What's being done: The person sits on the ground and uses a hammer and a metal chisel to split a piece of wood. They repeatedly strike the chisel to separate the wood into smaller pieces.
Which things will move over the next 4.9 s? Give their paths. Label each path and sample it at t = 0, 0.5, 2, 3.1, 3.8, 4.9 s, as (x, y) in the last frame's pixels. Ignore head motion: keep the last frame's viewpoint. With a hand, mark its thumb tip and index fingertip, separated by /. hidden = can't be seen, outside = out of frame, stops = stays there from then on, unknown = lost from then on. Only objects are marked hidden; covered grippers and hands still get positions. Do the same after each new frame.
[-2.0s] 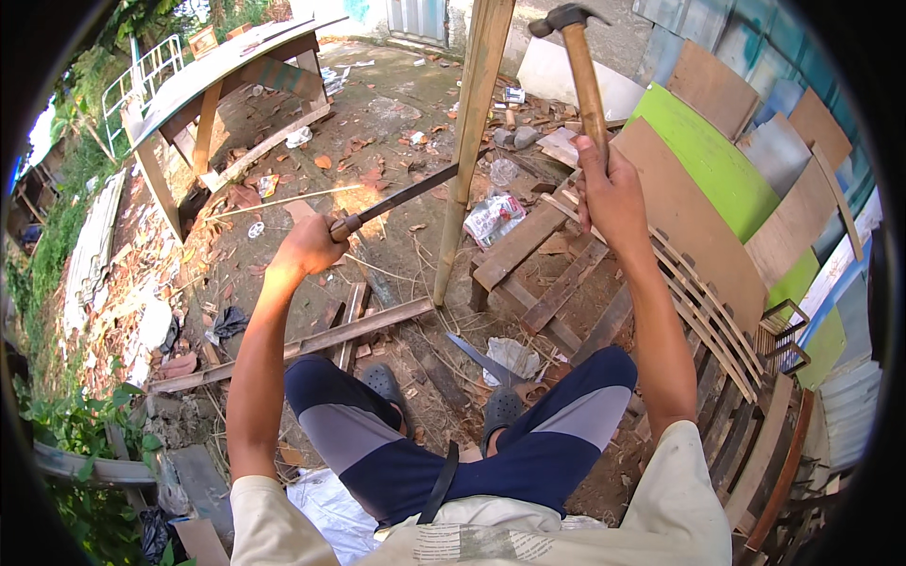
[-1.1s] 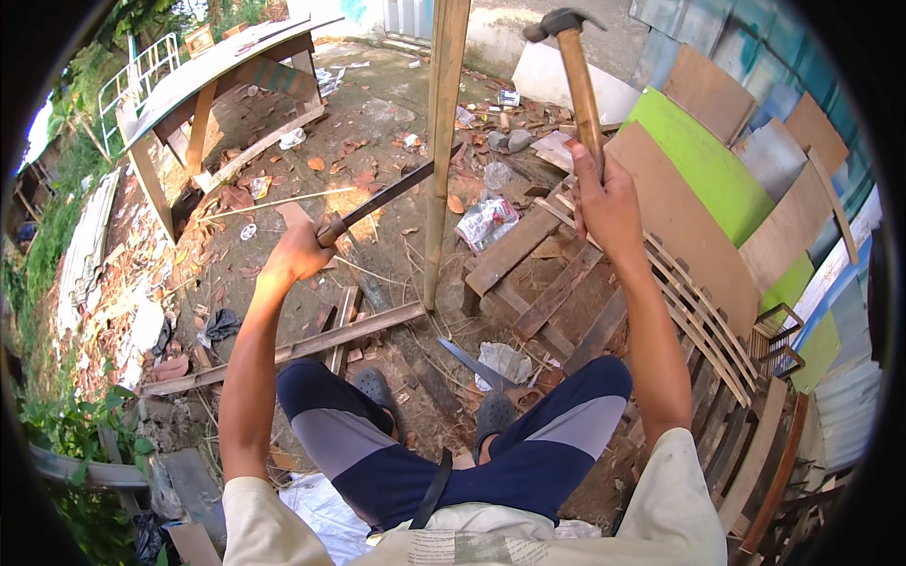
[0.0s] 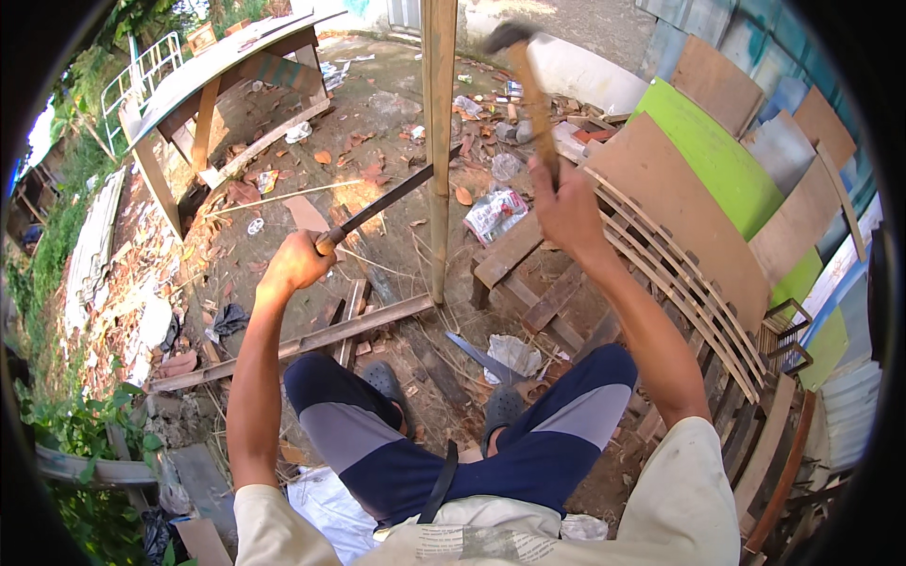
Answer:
claw hammer with wooden handle: (535, 102) (482, 171) (511, 138) (496, 157) (514, 173) (424, 365)
long machete blade with wooden handle: (369, 212) (372, 210) (382, 216) (380, 215) (382, 228) (441, 268)
long wooden plank: (440, 130) (442, 133) (458, 153) (449, 143) (446, 145) (433, 154)
left hand: (333, 255)/(319, 260) (331, 249)/(322, 250) (344, 253)/(335, 251) (343, 258)/(329, 259) (350, 265)/(338, 273) (431, 275)/(451, 309)
right hand: (527, 157)/(541, 176) (500, 206)/(519, 231) (535, 175)/(547, 209) (508, 193)/(525, 221) (518, 220)/(525, 247) (462, 293)/(450, 301)

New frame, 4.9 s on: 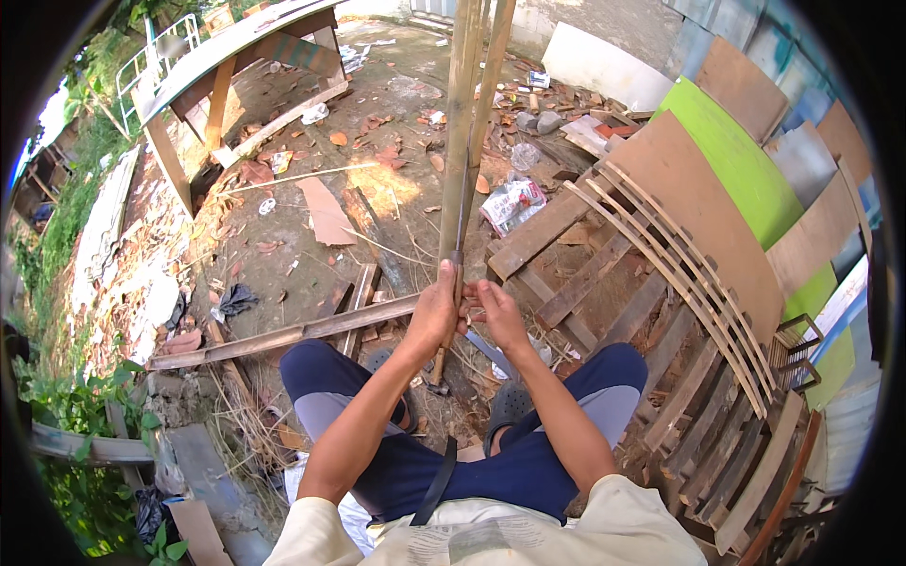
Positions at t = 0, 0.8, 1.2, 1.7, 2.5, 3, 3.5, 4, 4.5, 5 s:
long machete blade with wooden handle: (460, 255) (484, 245) (461, 251) (451, 282) (452, 277) (466, 311) (465, 304) (453, 287) (464, 291) (461, 287)
long wooden plank: (459, 134) (461, 132) (416, 139) (406, 152) (394, 160) stops
narrow wooden strip: (483, 113) (487, 106) (441, 116) (432, 121) (414, 137) (402, 135) (405, 140) (429, 141) (415, 146) (413, 145)
left hand: (449, 262)/(467, 299) (483, 296)/(474, 316) (416, 85)/(366, 72) (409, 49)/(398, 60) (379, 48)/(375, 61) (356, 43)/(364, 50) (362, 43)/(368, 54) (368, 44)/(378, 61) (376, 39)/(383, 50) (387, 47)/(377, 49)
right hand: (480, 282)/(467, 290) (483, 276)/(481, 282) (442, 305)/(464, 321) (432, 338)/(447, 337) (444, 333)/(457, 330) (462, 371)/(473, 358) (463, 351)/(476, 348) (451, 354)/(461, 353) (459, 337)/(472, 342) (457, 334)/(472, 339)

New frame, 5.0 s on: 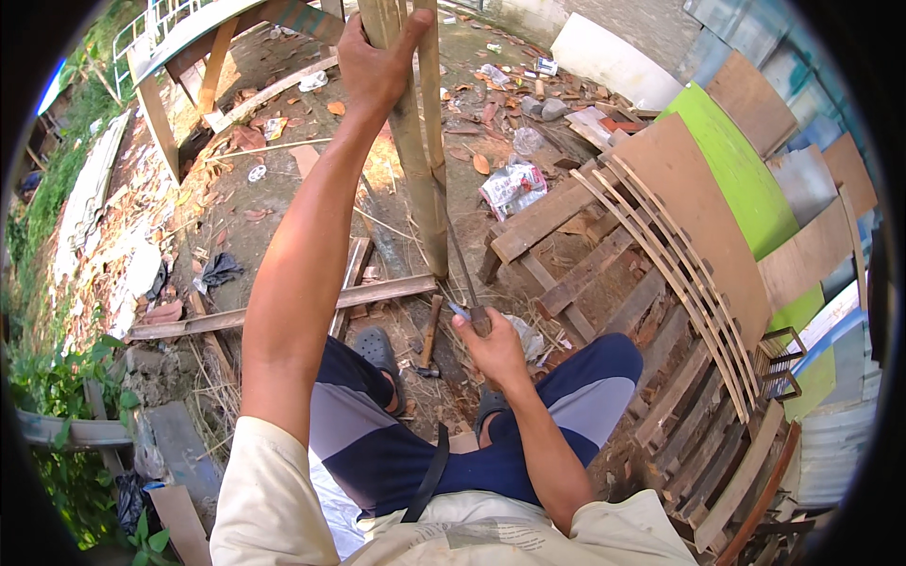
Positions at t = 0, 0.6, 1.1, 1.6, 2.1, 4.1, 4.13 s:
long machete blade with wooden handle: (463, 269) (476, 241) (459, 234) (470, 230) (458, 227) (458, 271) (461, 277)
long wooden plank: (409, 134) (430, 139) (423, 142) (426, 135) (418, 129) (436, 156) (442, 160)
narrow wooden strip: (432, 113) (452, 119) (454, 124) (445, 119) (428, 114) (457, 152) (463, 154)
left hand: (418, 6)/(403, 8) (468, 8)/(446, 2) (449, 5)/(426, 2) outside (382, 74)/(405, 85) (421, 88)/(431, 120) (422, 88)/(433, 119)
right hand: (458, 318)/(471, 324) (466, 276)/(487, 294) (446, 288)/(455, 297) (461, 269)/(475, 286) (448, 263)/(466, 285) (456, 293)/(462, 305) (456, 298)/(462, 308)

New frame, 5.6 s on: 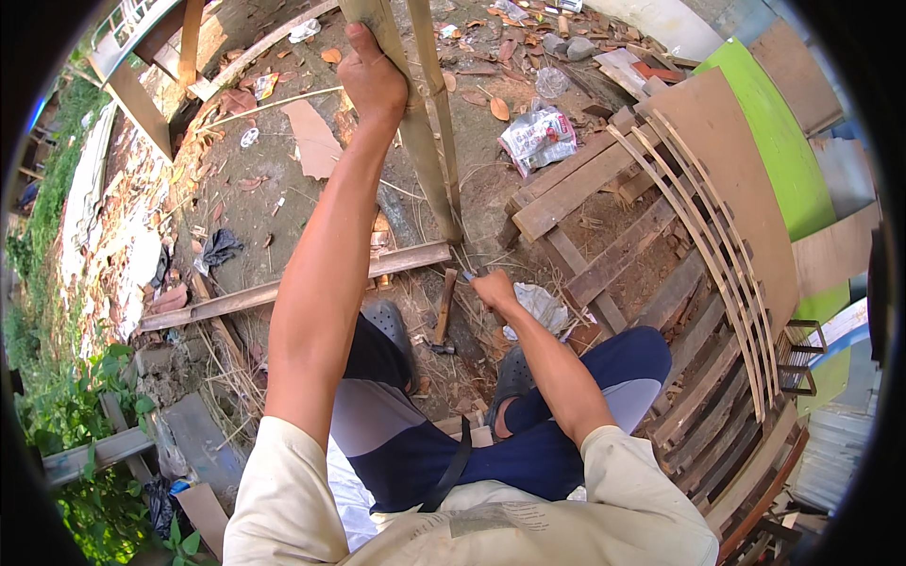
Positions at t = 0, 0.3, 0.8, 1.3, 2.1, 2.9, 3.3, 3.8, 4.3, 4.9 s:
long machete blade with wooden handle: (467, 260) (469, 256) (462, 256) (454, 259) (493, 246) (520, 275) (450, 212) (464, 258) (480, 212) (469, 200)
long wooden plank: (413, 116) (424, 115) (401, 107) (381, 102) (303, 127) (236, 162) (189, 214) (156, 287) (158, 235) (243, 120)
narrow wooden strip: (440, 102) (453, 102) (476, 93) (491, 156) stops
left hand: (359, 26)/(400, 54) (374, 17)/(396, 35) (308, 34)/(359, 11) (302, 32)/(354, 42) (238, 121)/(284, 88) (142, 167)/(170, 130) (84, 248)/(127, 202) (50, 371)/(77, 324) (80, 309)/(91, 244) (201, 130)/(255, 108)
right hand: (472, 282)/(480, 292) (468, 286)/(473, 293) (457, 290)/(467, 293) (445, 303)/(454, 309) (483, 275)/(493, 276) (503, 293)/(525, 300) (456, 263)/(473, 257) (467, 282)/(480, 280) (476, 252)/(491, 255) (476, 258)/(496, 258)

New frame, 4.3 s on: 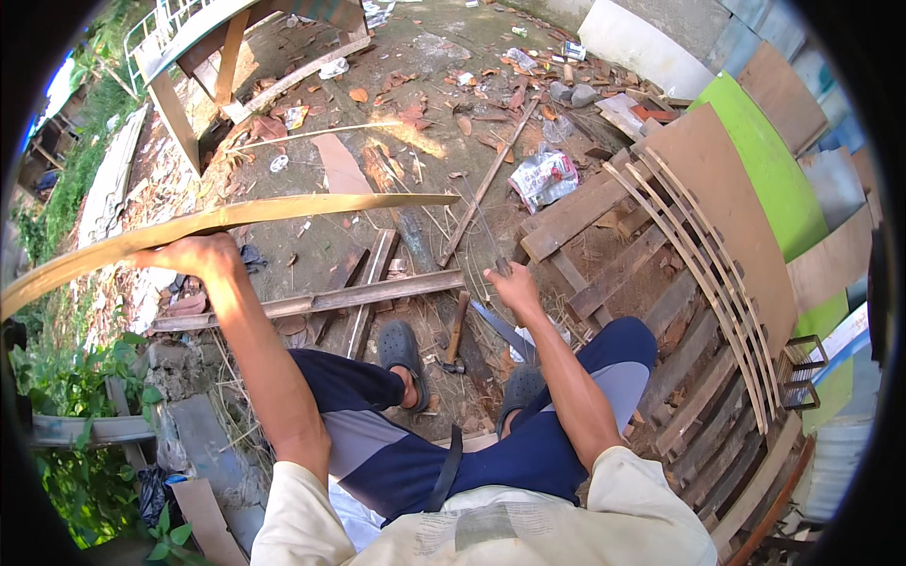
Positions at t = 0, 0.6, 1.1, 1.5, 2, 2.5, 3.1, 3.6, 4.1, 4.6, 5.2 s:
long machete blade with wooden handle: (490, 238) (482, 221) (475, 150) (505, 158) (490, 129) (534, 187) (504, 231) (479, 193) (469, 188) (492, 185) (481, 175)
long wooden plank: (212, 219) (308, 133) (346, 93) (395, 65) (401, 37) (437, 94) (432, 95) (435, 96) (395, 82) (461, 72) (419, 52)
left hand: (128, 262)/(143, 215) (276, 133)/(315, 126) (352, 133)/(401, 133) (343, 111)/(406, 119) unknown
right hand: (486, 272)/(500, 277) (487, 270)/(504, 272) (465, 250)/(482, 227) (464, 246)/(486, 240) (482, 209)/(500, 207) (515, 257)/(526, 255) (502, 283)/(523, 296) (471, 232)/(492, 254) (467, 231)/(481, 247) (488, 210)/(495, 226) (472, 213)/(496, 232)

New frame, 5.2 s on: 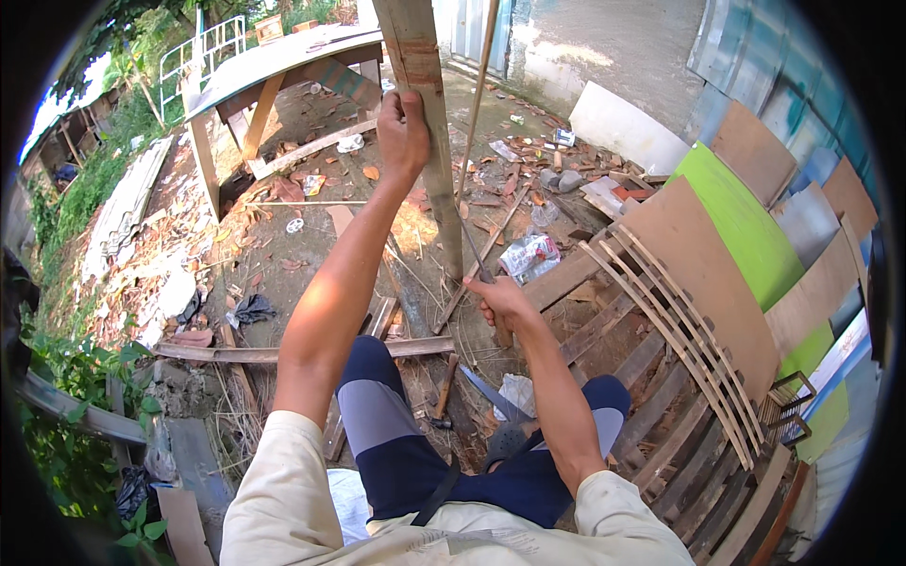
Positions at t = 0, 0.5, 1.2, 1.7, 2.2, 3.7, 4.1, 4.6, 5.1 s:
long machete blade with wooden handle: (474, 250) (480, 257) (452, 255) (478, 201) (456, 258) (439, 298) (439, 294) (455, 257) (449, 283)
long wooden plank: (436, 156) (452, 167) (425, 175) (441, 185) (430, 185) (379, 187) (383, 185) (414, 189) (397, 190)
left hand: (412, 83)/(418, 104) (443, 68)/(444, 103) (397, 87)/(422, 112) (429, 91)/(434, 124) (403, 97)/(423, 131) (328, 118)/(361, 140) (331, 115)/(362, 135) (377, 95)/(396, 121) (347, 100)/(372, 120)
right hand: (465, 280)/(484, 297) (471, 288)/(485, 310) (443, 303)/(453, 312) (459, 258)/(473, 273) (447, 302)/(458, 310) (428, 328)/(437, 335) (434, 330)/(446, 333) (451, 303)/(463, 309) (445, 327)/(453, 339)

